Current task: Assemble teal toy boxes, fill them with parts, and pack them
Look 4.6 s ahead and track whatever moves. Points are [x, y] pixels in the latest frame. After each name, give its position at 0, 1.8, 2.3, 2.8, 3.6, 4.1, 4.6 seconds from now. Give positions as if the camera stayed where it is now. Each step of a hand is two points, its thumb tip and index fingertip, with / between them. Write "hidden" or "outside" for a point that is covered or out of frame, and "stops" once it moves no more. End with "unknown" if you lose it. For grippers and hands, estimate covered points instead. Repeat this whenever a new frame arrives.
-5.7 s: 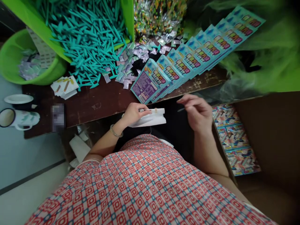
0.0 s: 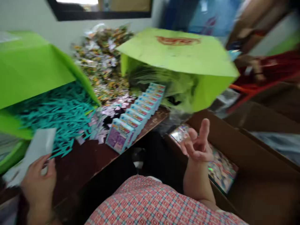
large stack of teal toy boxes: [136, 117] [136, 117] [136, 117] [136, 117] [149, 109] [147, 112] [143, 116]

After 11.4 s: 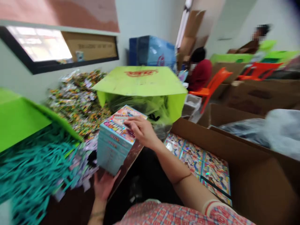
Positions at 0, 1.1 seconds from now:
large stack of teal toy boxes: [118, 139] [109, 142]
right hand: [129, 125]/[122, 126] [112, 133]/[110, 133]

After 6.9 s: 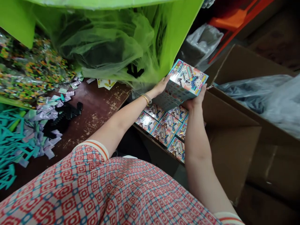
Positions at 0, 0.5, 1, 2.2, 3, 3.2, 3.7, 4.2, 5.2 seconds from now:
large stack of teal toy boxes: [180, 86] [174, 92] [174, 92] [174, 92] [174, 92] [174, 92] [168, 94] [171, 92] [171, 93]
small stack of teal toy boxes: hidden [224, 75] [174, 131] [102, 141] [108, 140] [101, 137] [112, 151] [119, 151] [142, 135]
teal toy box: hidden hidden hidden hidden [176, 98] [117, 129] [114, 159] [116, 156] [146, 134]
left hand: [171, 73]/[175, 75] [187, 74]/[190, 71] [102, 117]/[100, 113] [94, 147]/[95, 140] [100, 144]/[101, 137] [95, 142]/[102, 133] [97, 149]/[107, 146] [106, 147]/[114, 148] [103, 139]/[116, 128]
right hand: [205, 83]/[193, 78] [240, 91]/[233, 83] [181, 131]/[181, 131] unknown

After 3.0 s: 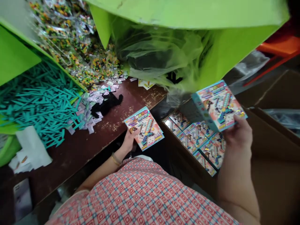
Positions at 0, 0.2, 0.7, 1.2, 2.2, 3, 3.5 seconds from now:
large stack of teal toy boxes: [192, 109] [192, 109] [205, 102] [209, 102] stops
small stack of teal toy boxes: [144, 128] [139, 123] [141, 140] [147, 143] [179, 131] [183, 121] [184, 120]
teal toy box: [220, 105] [154, 121] [142, 148] [144, 146] [184, 131] [184, 119] [185, 118]
left hand: [140, 129]/[136, 125] [137, 126]/[138, 122] [131, 134]/[136, 135] [137, 135]/[143, 139] [147, 124]/[154, 120] [115, 131]/[110, 124] [117, 131]/[113, 124]
right hand: [230, 117]/[230, 113] [166, 131]/[172, 125] [192, 104]/[203, 96] [199, 103]/[210, 95] [194, 133]/[185, 122] [190, 121]/[190, 123] [186, 122]/[184, 123]

